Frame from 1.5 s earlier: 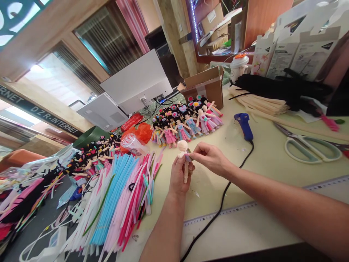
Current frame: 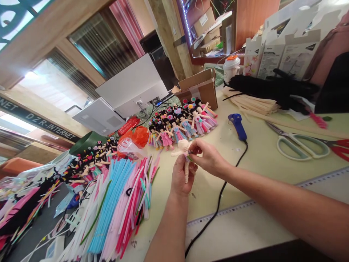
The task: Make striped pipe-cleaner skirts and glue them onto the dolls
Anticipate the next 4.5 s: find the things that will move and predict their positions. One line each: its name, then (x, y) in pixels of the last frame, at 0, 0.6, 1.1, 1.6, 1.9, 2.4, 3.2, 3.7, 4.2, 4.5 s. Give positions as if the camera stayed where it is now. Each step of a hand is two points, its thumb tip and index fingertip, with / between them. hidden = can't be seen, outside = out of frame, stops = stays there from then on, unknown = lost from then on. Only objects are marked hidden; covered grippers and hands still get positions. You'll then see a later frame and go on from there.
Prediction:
cream pipe-cleaner doll with striped skirt: (186, 155) (176, 155) (174, 156) stops
blue hot glue gun: (237, 124) (237, 123) (237, 123) (218, 132) (212, 149) (205, 158) stops
left hand: (185, 152)/(188, 155) (176, 152)/(177, 154) (172, 152)/(177, 156) (173, 152)/(176, 155) (173, 152)/(177, 155) (174, 154)/(179, 154) stops
right hand: (190, 155)/(191, 153) (218, 115)/(218, 110) (227, 124)/(234, 128) (207, 139)/(206, 141) (199, 158)/(201, 160) (196, 163)/(207, 166) stops

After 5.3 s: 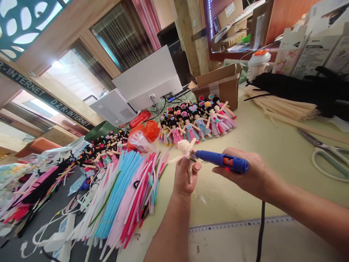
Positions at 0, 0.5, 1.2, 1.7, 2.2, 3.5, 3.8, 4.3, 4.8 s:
cream pipe-cleaner doll with striped skirt: (188, 156) (188, 155) (187, 155) (185, 155) (186, 155) (195, 158) stops
blue hot glue gun: (225, 161) (224, 160) (226, 158) (228, 150) (256, 136) (253, 143) stops
left hand: (188, 154)/(192, 154) (188, 154)/(190, 155) (188, 155)/(189, 157) (184, 155)/(188, 157) (185, 154)/(189, 155) (194, 156)/(200, 157) (194, 154)/(200, 154) stops
right hand: (213, 165)/(230, 170) (215, 164)/(229, 169) (216, 163)/(230, 167) (217, 156)/(230, 159) (245, 141)/(259, 150) (209, 165)/(194, 156) (207, 169)/(192, 151) (206, 175)/(194, 152) (204, 175)/(193, 152)

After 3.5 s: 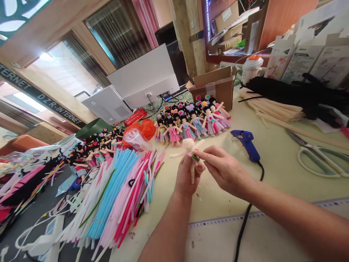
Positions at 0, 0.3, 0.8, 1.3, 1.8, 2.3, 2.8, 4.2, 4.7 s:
cream pipe-cleaner doll with striped skirt: (191, 155) (191, 154) (189, 153) (190, 153) (189, 153) (190, 153) (190, 153) (200, 155) (199, 156)
left hand: (191, 153)/(196, 155) (191, 152)/(196, 152) (190, 152)/(194, 151) (189, 152)/(194, 151) (190, 152)/(194, 151) (191, 152)/(196, 149) (184, 153)/(194, 161) (204, 156)/(207, 157) (205, 157)/(206, 156)
right hand: (205, 162)/(191, 153) (203, 166)/(189, 148) (201, 172)/(191, 149) (200, 172)/(190, 149) (202, 172)/(188, 152) (203, 170)/(189, 152) (204, 170)/(189, 152) (205, 156)/(203, 159) (204, 157)/(199, 157)

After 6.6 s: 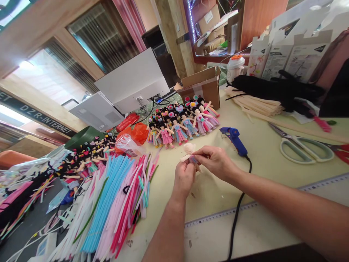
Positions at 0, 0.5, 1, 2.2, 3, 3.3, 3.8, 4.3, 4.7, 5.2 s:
cream pipe-cleaner doll with striped skirt: (192, 159) (193, 158) (194, 158) (189, 157) (179, 153) (178, 155) (177, 154) (182, 155) stops
blue hot glue gun: (234, 138) (234, 138) (234, 138) (234, 138) (234, 138) (233, 138) (220, 140) (216, 144) (216, 144) (213, 144)
left hand: (195, 163)/(198, 168) (199, 164)/(204, 163) (198, 161)/(200, 163) (192, 155)/(195, 157) (180, 156)/(186, 149) (177, 158)/(184, 150) (177, 157)/(184, 151) (182, 158)/(188, 154) stops
right hand: (194, 157)/(191, 159) (195, 157)/(193, 159) (195, 156)/(195, 159) (195, 157)/(188, 156) (231, 130)/(238, 125) (224, 142)/(233, 144) (211, 150)/(212, 154) (208, 153)/(211, 158) (207, 154)/(211, 158) (205, 153)/(211, 158)

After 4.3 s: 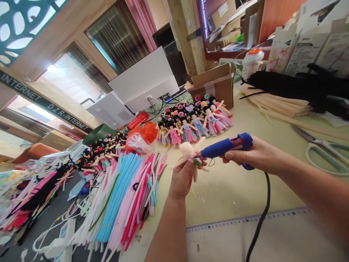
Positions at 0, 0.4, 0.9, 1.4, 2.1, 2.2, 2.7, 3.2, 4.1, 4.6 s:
right hand: (221, 156)/(223, 161) (220, 157)/(223, 162) (217, 156)/(223, 161) (214, 156)/(224, 162) (214, 156)/(224, 163) (214, 157)/(226, 164) (214, 157)/(214, 161) (216, 155)/(223, 162) stops

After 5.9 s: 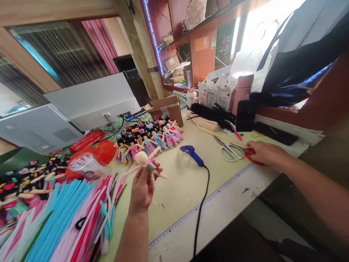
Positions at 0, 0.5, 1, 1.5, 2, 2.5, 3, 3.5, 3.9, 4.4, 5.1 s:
cream pipe-cleaner doll with striped skirt: (148, 165) (148, 167) (137, 166) (141, 165) (140, 166) (142, 166) (141, 168) (142, 168) (144, 168) (141, 168) (142, 167)
red-handled scissors: (227, 155) (197, 161) (153, 170) (156, 168) (158, 167) (160, 168) (161, 168) (161, 169) (164, 168) (159, 172) (160, 174)
left hand: (149, 164)/(153, 162) (147, 168)/(156, 163) (136, 167)/(146, 164) (140, 166)/(148, 164) (139, 167)/(148, 162) (137, 167)/(149, 166) (141, 167)/(147, 164) (142, 165)/(149, 165) (144, 164)/(149, 165) (140, 164)/(147, 166) (140, 164)/(148, 163)

